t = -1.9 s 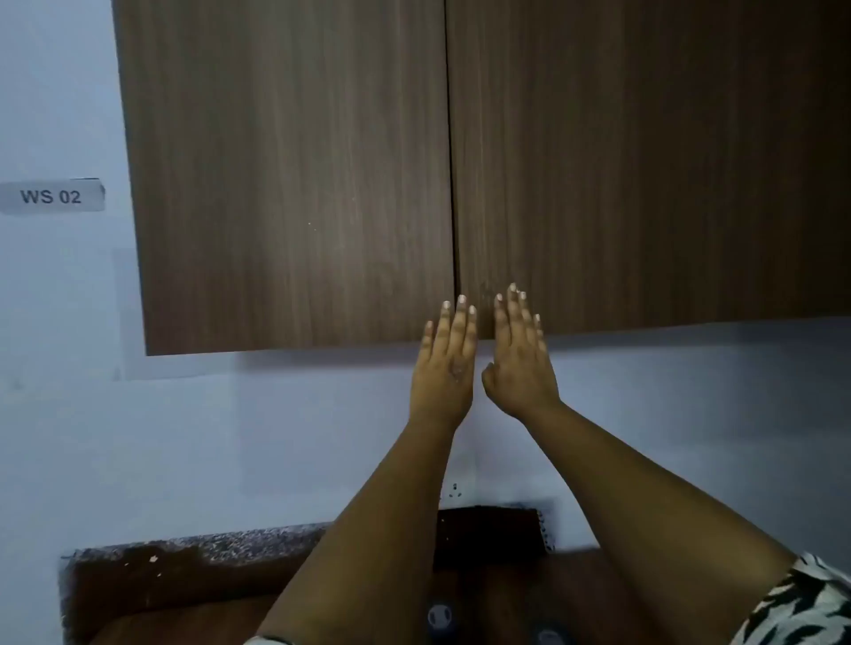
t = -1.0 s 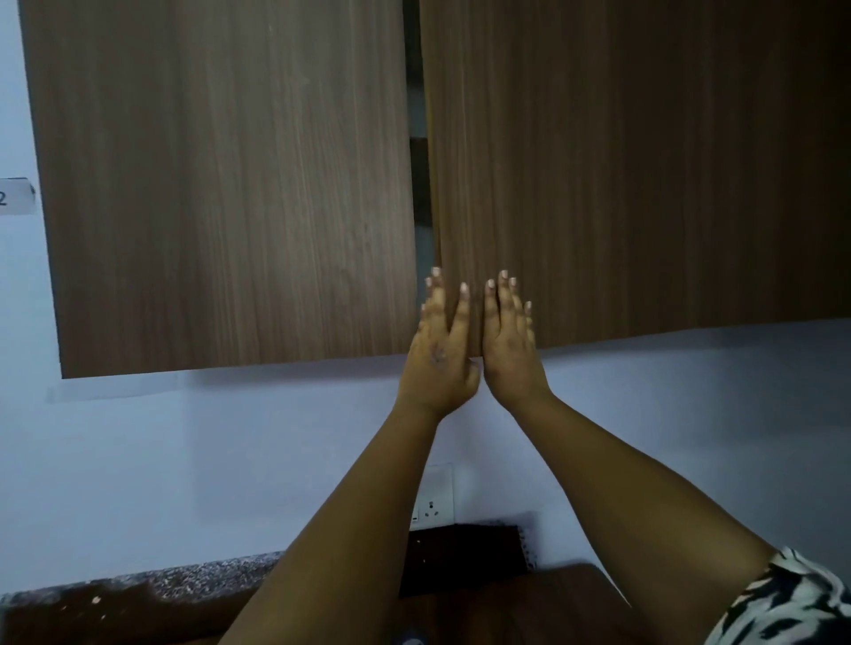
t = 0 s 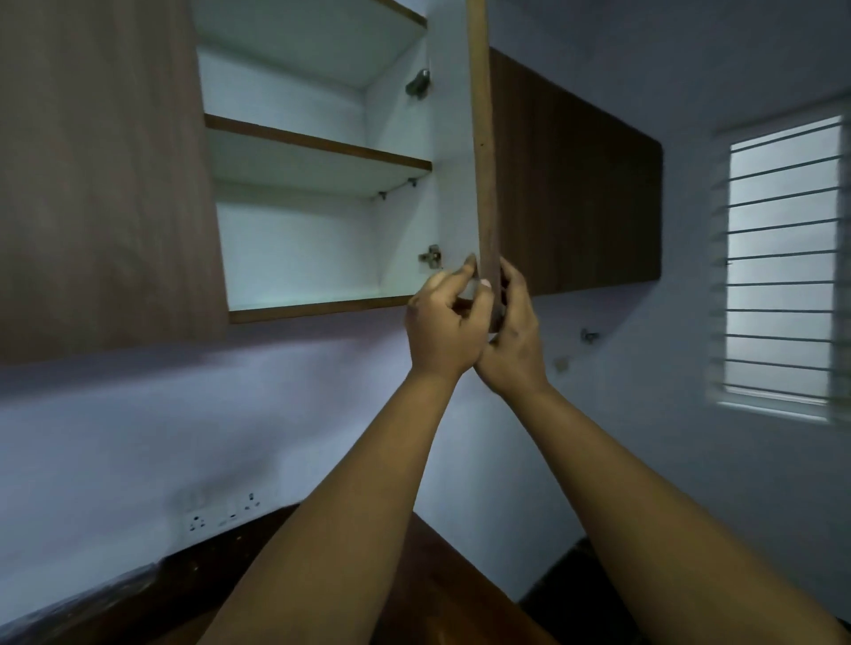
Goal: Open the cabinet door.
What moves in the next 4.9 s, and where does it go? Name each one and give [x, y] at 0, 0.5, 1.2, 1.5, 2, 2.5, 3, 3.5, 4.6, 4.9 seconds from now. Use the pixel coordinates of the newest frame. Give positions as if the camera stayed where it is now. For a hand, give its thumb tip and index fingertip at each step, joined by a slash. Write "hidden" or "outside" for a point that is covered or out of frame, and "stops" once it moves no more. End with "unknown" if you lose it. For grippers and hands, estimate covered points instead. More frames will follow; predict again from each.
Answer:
wooden cabinet door: [463, 146] [540, 168] [562, 167] [482, 161] stops
wooden cabinet door: [104, 173] [104, 173] [104, 173] [104, 173] [104, 173] [104, 173] outside outside outside outside
left hand: [480, 278]/[476, 260] [636, 272]/[598, 235] [681, 272]/[640, 238] [613, 265]/[575, 231] [373, 305]/[327, 256] [168, 348]/[173, 280] [188, 307]/[180, 273] [171, 312]/[165, 271] unknown
right hand: [460, 308]/[493, 257] [612, 289]/[637, 254] [665, 283]/[698, 249] [624, 273]/[652, 232] [405, 300]/[417, 243] [228, 312]/[248, 270] [191, 260]/[200, 260] [185, 258]/[201, 263] unknown

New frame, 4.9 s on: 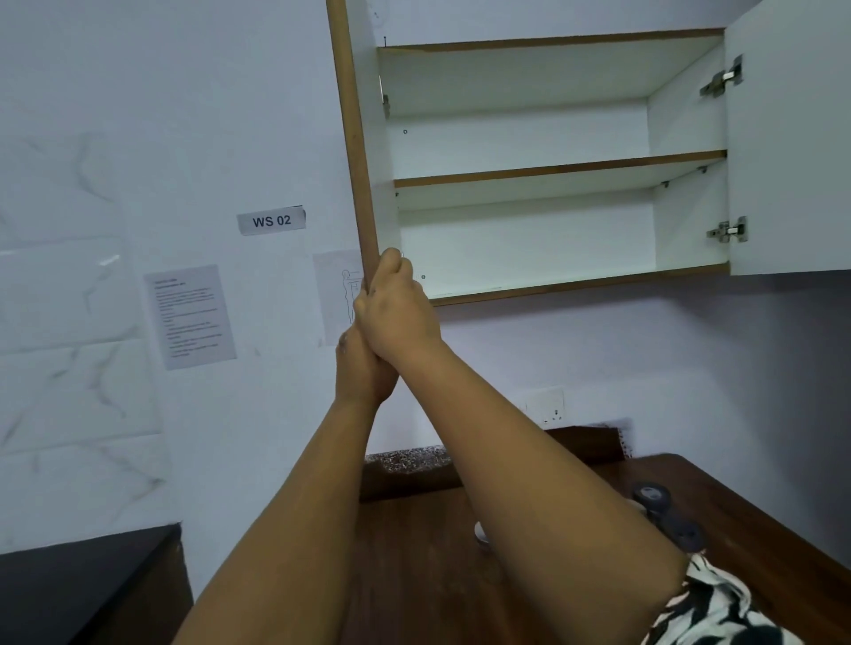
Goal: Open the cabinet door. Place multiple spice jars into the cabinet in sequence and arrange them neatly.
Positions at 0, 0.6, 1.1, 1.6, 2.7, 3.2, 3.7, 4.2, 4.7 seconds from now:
wooden cabinet door: [364, 146] [349, 300] stops
glass jar labelled black pepper: hidden [557, 562] [557, 562] [557, 562] [512, 444] [510, 421] [509, 412] [505, 404] [499, 373]
left hand: [387, 337]/[382, 329] [421, 376]/[361, 370] [556, 519]/[507, 496] [571, 583]/[518, 546] [527, 449]/[501, 441] [512, 423]/[494, 425] [515, 420]/[498, 421] [524, 417]/[494, 402] [514, 390]/[485, 365]
right hand: [371, 283]/[385, 267] [478, 331]/[487, 330] [622, 464]/[626, 464] [588, 567]/[585, 532] [526, 407]/[519, 424] [510, 412]/[503, 416] [504, 406]/[498, 405] [511, 387]/[498, 396] [501, 358]/[491, 364]

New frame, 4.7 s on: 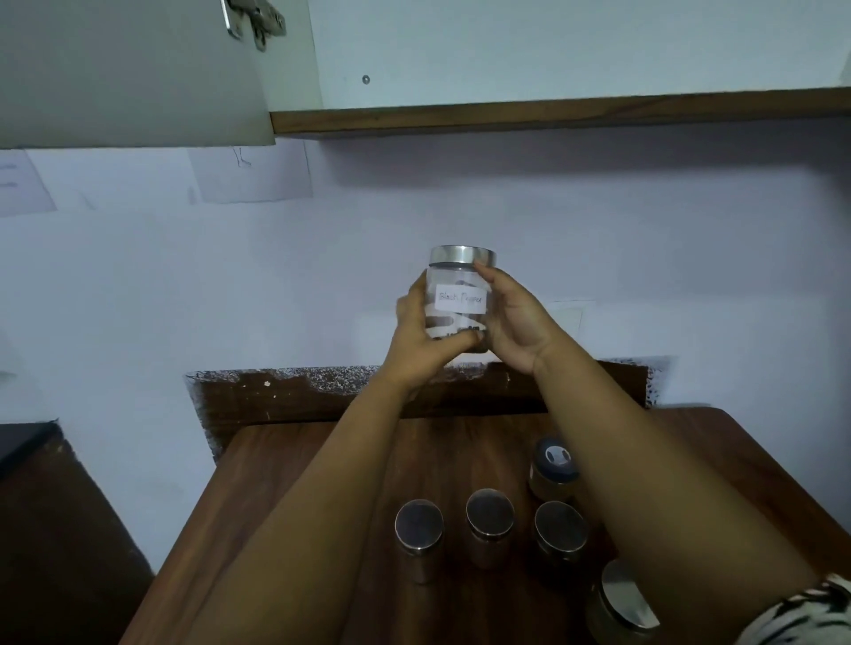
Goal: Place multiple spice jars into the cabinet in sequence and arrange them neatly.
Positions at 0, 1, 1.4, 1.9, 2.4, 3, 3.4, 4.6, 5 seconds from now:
glass jar labelled black pepper: [460, 297] [376, 56] [329, 65] stops
steel-lidded glass jar of brown spice: [419, 539] [419, 539] [419, 539] [419, 539] [419, 539] [419, 539] [419, 539] [430, 372] [432, 357]
left hand: [483, 338]/[438, 274] [377, 112]/[340, 129] [376, 114]/[340, 121] [375, 114]/[340, 119] [374, 117]/[341, 119] [399, 331]/[382, 294] [405, 529]/[372, 498] [427, 383]/[414, 356] [447, 400]/[411, 346]
right hand: [468, 266]/[454, 272] [352, 73]/[379, 66] [311, 94]/[332, 94] [317, 101]/[349, 79] [337, 95]/[384, 45] [453, 312]/[473, 266] [408, 522]/[426, 465] [438, 354]/[420, 366] [443, 343]/[427, 351]

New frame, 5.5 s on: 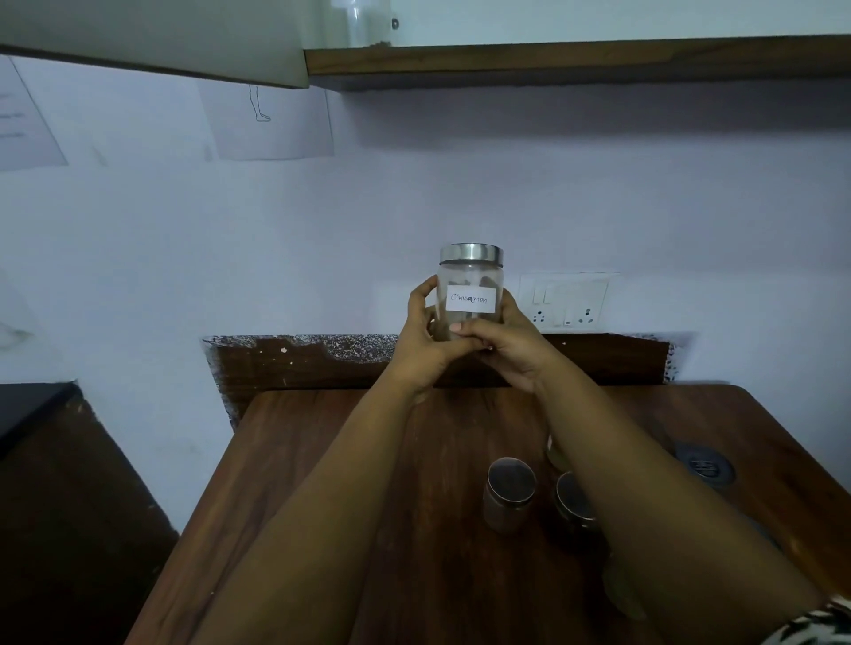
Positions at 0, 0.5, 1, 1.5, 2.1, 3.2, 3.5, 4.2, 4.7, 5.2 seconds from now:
steel-lidded glass jar of brown spice: [471, 294] [476, 139] outside outside outside hidden hidden [424, 3] stops
glass jar labelled cinnamon: [509, 495] [509, 495] hidden hidden hidden [507, 486] [522, 407] [604, 309] [642, 254] outside
left hand: [482, 349]/[448, 283] [491, 202]/[431, 113] [474, 60]/[405, 0] [444, 66]/[398, 66] [435, 66]/[398, 66] [491, 510]/[461, 440] [523, 439]/[498, 413] [589, 337]/[545, 293] [627, 303]/[582, 220] [664, 60]/outside
right hand: [452, 335]/[464, 290] [440, 186]/[482, 132] [446, 2]/outside [402, 48]/[434, 34] [410, 36]/[483, 6] [500, 507]/[500, 456] [513, 384]/[528, 360] [597, 300]/[571, 305] [589, 284]/[594, 242] [646, 10]/outside

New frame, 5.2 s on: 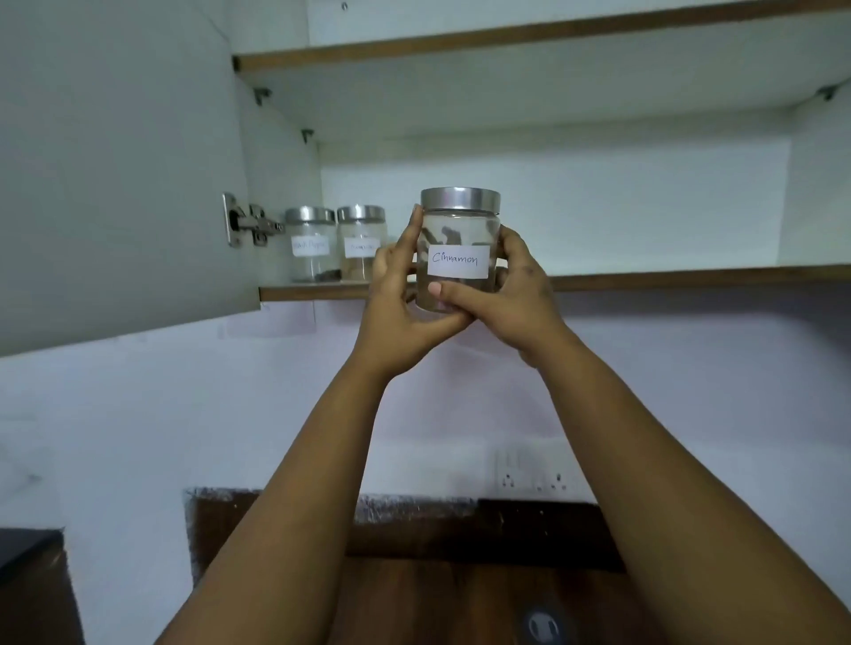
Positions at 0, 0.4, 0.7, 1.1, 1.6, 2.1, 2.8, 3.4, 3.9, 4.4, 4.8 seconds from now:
glass jar labelled cinnamon: [459, 250] [443, 239] [423, 243] [416, 242] stops
glass jar labelled cloves: outside outside outside outside outside outside [485, 611] [500, 555] [505, 475] [488, 295] [493, 233]
left hand: [468, 308]/[412, 211] [397, 280]/[374, 289] [394, 278]/[372, 293] [394, 280]/[372, 293] [399, 294]/[381, 285] [491, 597]/[477, 565] [445, 611]/[488, 630] [508, 559]/[487, 516] [499, 511]/[479, 466] [484, 342]/[452, 293] [453, 262]/[439, 273]
right hand: [434, 287]/[477, 225] [421, 267]/[458, 233] [401, 271]/[426, 262] [394, 272]/[418, 267] [457, 270]/[470, 262] [506, 574]/[511, 518] [494, 563]/[510, 567] [512, 527]/[505, 535] [495, 496]/[518, 453] [481, 320]/[519, 267] [481, 254]/[511, 226]

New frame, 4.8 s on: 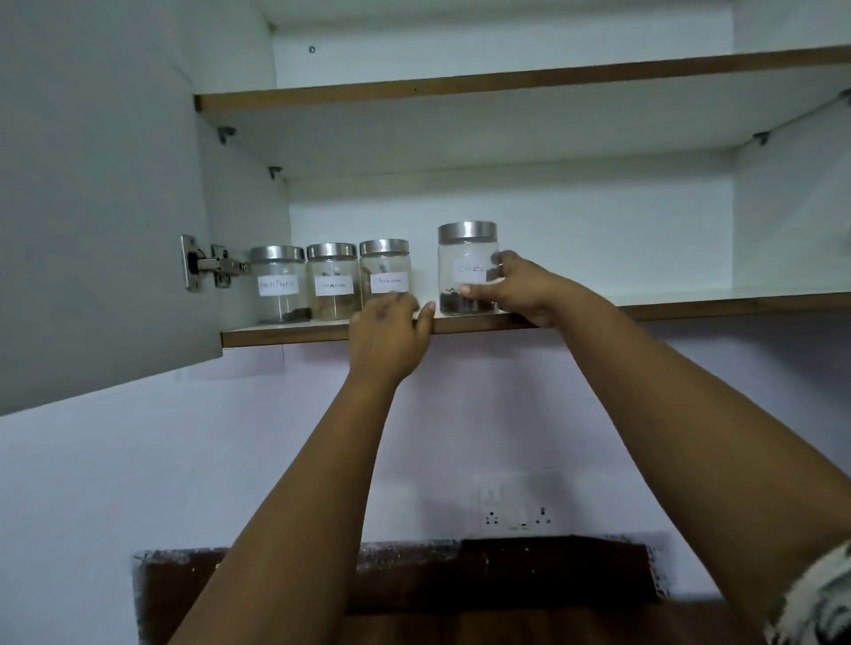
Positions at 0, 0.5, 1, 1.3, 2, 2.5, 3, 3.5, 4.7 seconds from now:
glass jar labelled cloves: [468, 269] [442, 274] [440, 276] stops
steel-lidded glass jar of green spice: outside outside outside outside outside outside outside [539, 640] [560, 591]
left hand: [429, 300]/[415, 311] [414, 305]/[400, 322] [413, 308]/[402, 325] [413, 331]/[409, 322] outside outside outside [515, 630]/[542, 631] [557, 607]/[525, 547]
right hand: [457, 292]/[485, 261] [432, 291]/[455, 290] [446, 290]/[490, 254] [476, 331]/[488, 304] outside outside outside [561, 578]/[569, 591] [583, 559]/[577, 556]

